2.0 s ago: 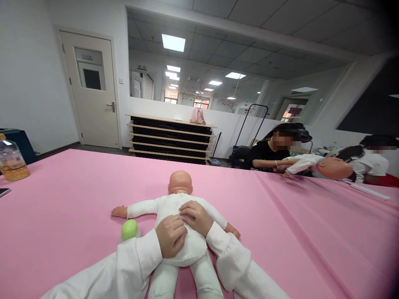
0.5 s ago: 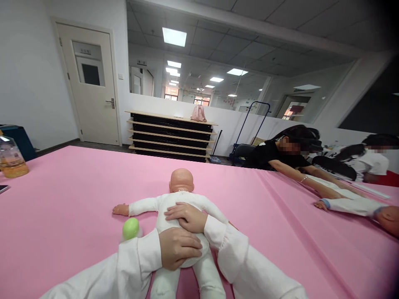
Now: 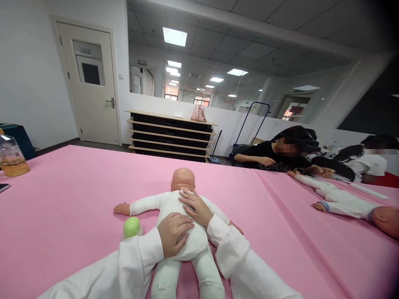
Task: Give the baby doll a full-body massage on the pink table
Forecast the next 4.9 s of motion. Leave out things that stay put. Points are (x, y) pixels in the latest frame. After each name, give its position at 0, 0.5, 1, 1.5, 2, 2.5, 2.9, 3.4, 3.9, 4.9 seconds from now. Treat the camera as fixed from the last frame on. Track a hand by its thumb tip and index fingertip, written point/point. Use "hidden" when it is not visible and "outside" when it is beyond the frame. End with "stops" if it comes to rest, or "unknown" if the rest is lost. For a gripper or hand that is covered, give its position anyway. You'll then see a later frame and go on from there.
left hand: (188, 236)/(197, 229) (188, 250)/(199, 250) (192, 244)/(202, 233) (184, 242)/(192, 244) (191, 242)/(200, 231) (190, 247)/(194, 247) (189, 239)/(200, 235) (186, 245)/(196, 247) (188, 244)/(203, 236) (179, 222)/(187, 220)
right hand: (184, 206)/(177, 200) (180, 218)/(167, 224) (179, 203)/(168, 199) (189, 216)/(178, 219) (180, 202)/(171, 199) (190, 219)/(178, 222) (176, 205)/(167, 202) (185, 215)/(173, 217) (177, 205)/(170, 199) (185, 207)/(179, 199)

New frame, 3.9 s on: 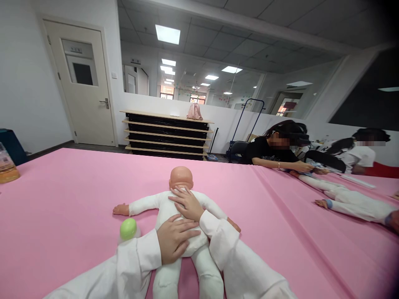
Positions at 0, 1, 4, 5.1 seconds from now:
left hand: (186, 243)/(201, 234) (177, 221)/(185, 218) (167, 217)/(162, 206) (167, 217)/(163, 206)
right hand: (175, 204)/(168, 199) (182, 206)/(176, 198) (200, 225)/(202, 212) (201, 224)/(202, 211)

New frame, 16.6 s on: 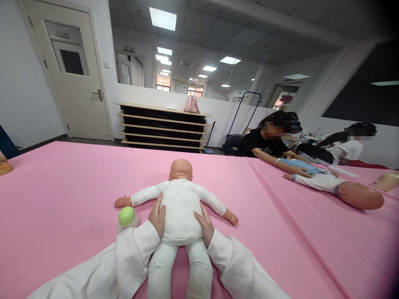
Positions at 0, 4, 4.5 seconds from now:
baby doll with white cloth body: (181, 211) hidden (178, 221)

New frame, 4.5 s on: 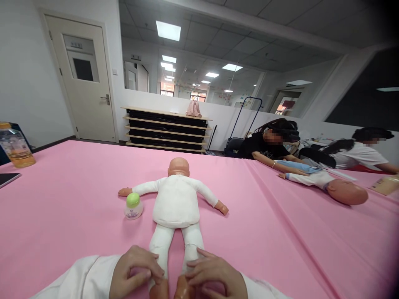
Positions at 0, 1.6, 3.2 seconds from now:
left hand: (154, 270)/(164, 278) (163, 250)/(172, 257) (169, 183)/(166, 178)
right hand: (202, 288)/(188, 275) (194, 244)/(184, 239) (187, 192)/(193, 181)

